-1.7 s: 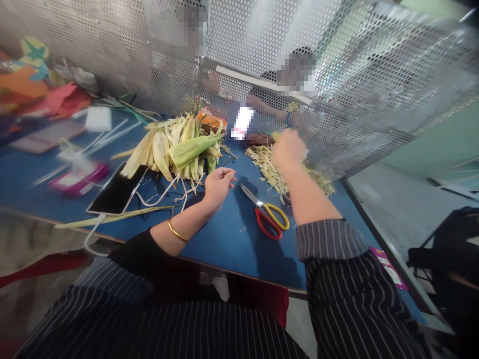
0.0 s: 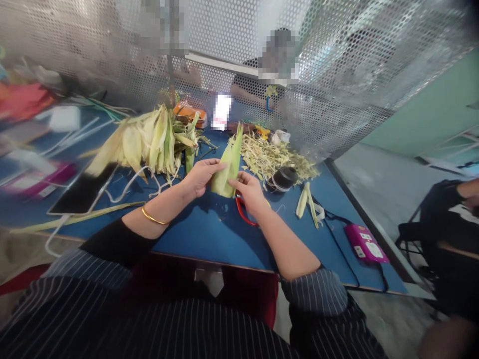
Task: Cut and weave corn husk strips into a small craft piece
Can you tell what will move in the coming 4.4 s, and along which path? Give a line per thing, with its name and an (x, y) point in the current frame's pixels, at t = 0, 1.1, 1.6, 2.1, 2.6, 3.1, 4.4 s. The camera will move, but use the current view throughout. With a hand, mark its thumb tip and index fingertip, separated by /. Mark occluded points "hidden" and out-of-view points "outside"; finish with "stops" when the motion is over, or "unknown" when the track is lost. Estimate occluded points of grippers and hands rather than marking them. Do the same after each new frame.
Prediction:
green corn husk: (228, 168) (240, 166) (217, 190) stops
pale corn husk piece: hidden (220, 164) (222, 166) (230, 190) (231, 189) (265, 171) (232, 179)
left hand: (229, 165)/(225, 167) (224, 162)/(224, 155) (227, 164)/(226, 157) (240, 176)/(237, 182) (237, 175)/(234, 181) (229, 180)/(227, 186) (229, 173)/(228, 176)
right hand: (230, 179)/(230, 177) (243, 173)/(243, 172) (231, 177)/(232, 170) (239, 174)/(242, 178) (243, 174)/(245, 182) (273, 170)/(265, 172) (226, 188)/(233, 194)

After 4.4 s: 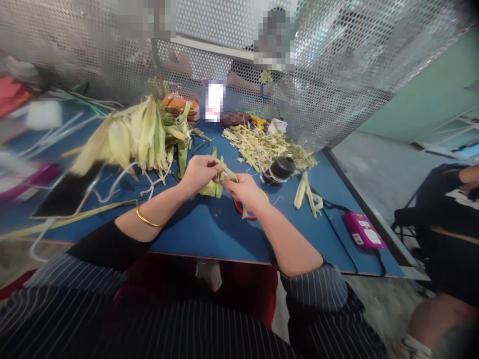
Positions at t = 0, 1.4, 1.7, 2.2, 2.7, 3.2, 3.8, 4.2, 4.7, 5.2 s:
green corn husk: (212, 183) (212, 183) (212, 183) (212, 183) (212, 183) (212, 183) (212, 183) (210, 178) (225, 164) (226, 168)
pale corn husk piece: (227, 173) (240, 180) (238, 156) (223, 155) (220, 160) (214, 160) (265, 175) (297, 184) stops
left hand: (223, 166)/(222, 169) (240, 189)/(238, 188) (237, 180)/(233, 181) (228, 162)/(224, 167) (227, 161)/(222, 166) (222, 156)/(217, 162) (210, 152)/(207, 154) (213, 178)/(201, 175) (226, 161)/(218, 161) (221, 159)/(214, 162)
right hand: (221, 182)/(228, 188) (257, 153)/(251, 158) (247, 155)/(242, 162) (228, 176)/(233, 178) (224, 177)/(231, 181) (220, 184)/(226, 187) unknown

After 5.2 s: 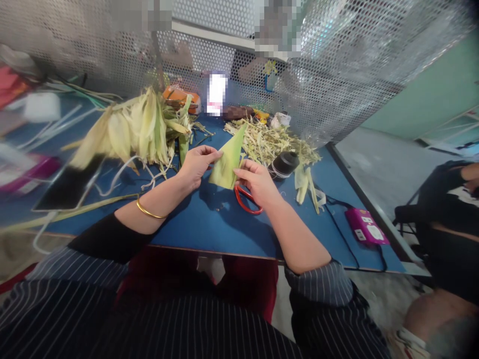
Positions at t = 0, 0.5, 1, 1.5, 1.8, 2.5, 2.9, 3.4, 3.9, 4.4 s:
green corn husk: (228, 162) (226, 156) (222, 162) (225, 167) (224, 166) (229, 157) (219, 159) (261, 132) (248, 146) (223, 151)
green corn husk piece: hidden hidden hidden hidden hidden hidden hidden (212, 169) (193, 133) (167, 134)
thin corn husk sliver: hidden hidden (235, 165) (273, 158) (328, 138) hidden hidden hidden hidden hidden
left hand: (223, 153)/(216, 157) (228, 155)/(223, 157) (234, 165)/(230, 161) (231, 171)/(231, 165) (228, 167)/(228, 162) (235, 163)/(233, 159) (227, 148)/(224, 149) (210, 140)/(206, 144) (191, 137)/(190, 128) (231, 158)/(228, 155)
right hand: (233, 171)/(235, 171) (236, 168)/(237, 169) (234, 171)/(241, 178) (276, 149)/(274, 151) (332, 139)/(320, 135) (260, 152)/(257, 150) (229, 180)/(236, 185) (264, 154)/(264, 158) (257, 158)/(257, 160) (233, 172)/(234, 174)

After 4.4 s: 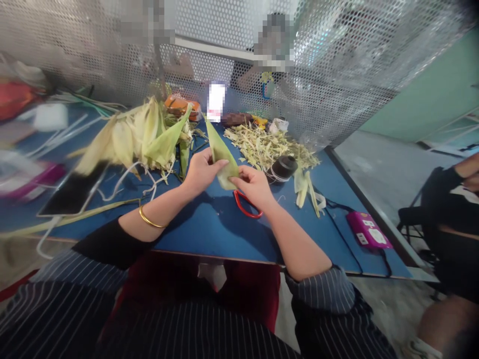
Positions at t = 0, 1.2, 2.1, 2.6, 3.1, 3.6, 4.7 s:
green corn husk: (222, 157) (237, 162) (223, 172) (230, 201) (225, 205) (228, 207) (224, 205)
left hand: (230, 163)/(227, 160) (221, 157)/(221, 153) (228, 162)/(228, 163) (238, 175)/(233, 178) (237, 172)/(235, 178) stops
right hand: (232, 177)/(233, 178) (286, 152)/(287, 153) (226, 188)/(227, 182) (235, 172)/(241, 173) (237, 172)/(241, 172) (233, 174)/(239, 176) (232, 176)/(238, 175)

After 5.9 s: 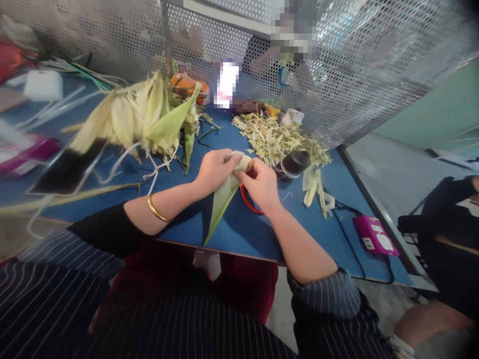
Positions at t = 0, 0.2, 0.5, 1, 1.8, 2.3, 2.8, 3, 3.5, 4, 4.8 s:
green corn husk: (224, 194) (224, 198) (223, 195) (226, 183) (228, 169) (220, 161) (217, 157) (220, 160) (236, 181) (238, 196) (234, 198)
long corn husk strip: hidden hidden hidden hidden (249, 182) (252, 222) (296, 232) (239, 191) (234, 214) stops
left hand: (238, 157)/(230, 169) (241, 155)/(228, 169) (238, 153)/(225, 165) (241, 150)/(228, 163) (237, 153)/(226, 164) (231, 147)/(222, 158) (227, 144)/(222, 154) (232, 146)/(228, 157) (253, 169)/(245, 176) (246, 160)/(246, 165) (240, 163)/(243, 169)
right hand: (236, 171)/(247, 175) (238, 169)/(246, 176) (234, 172)/(245, 177) (238, 169)/(245, 174) (246, 172)/(243, 173) (241, 207)/(239, 204) (263, 173)/(256, 174) (243, 172)/(246, 168) (258, 155)/(261, 157) (247, 163)/(249, 164) (243, 165)/(247, 167)

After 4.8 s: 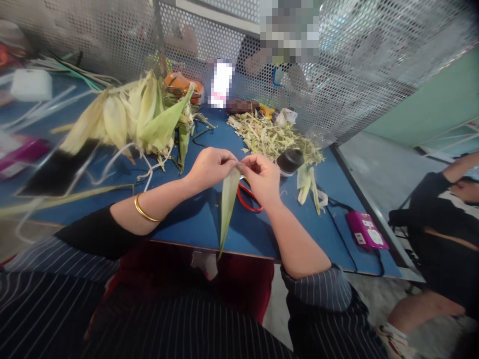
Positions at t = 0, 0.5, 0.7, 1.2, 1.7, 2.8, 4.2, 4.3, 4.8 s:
green corn husk: (229, 197) (226, 197) (225, 197) (224, 196) (224, 187) (221, 188) (217, 147) stops
long corn husk strip: hidden hidden hidden hidden hidden hidden (232, 226) (263, 240) (231, 187)
left hand: (235, 162)/(237, 168) (234, 161)/(236, 168) (235, 161)/(236, 168) (234, 159)/(235, 165) (240, 158)/(232, 168) (235, 155)/(222, 168) (222, 140)/(218, 156) (221, 139)/(218, 155) (226, 144)/(223, 157)
right hand: (237, 165)/(242, 166) (237, 165)/(241, 167) (237, 166)/(241, 168) (236, 167)/(239, 170) (239, 164)/(245, 169) (237, 168)/(238, 170) (237, 237)/(238, 231) (266, 262)/(259, 248) (233, 174)/(237, 173)

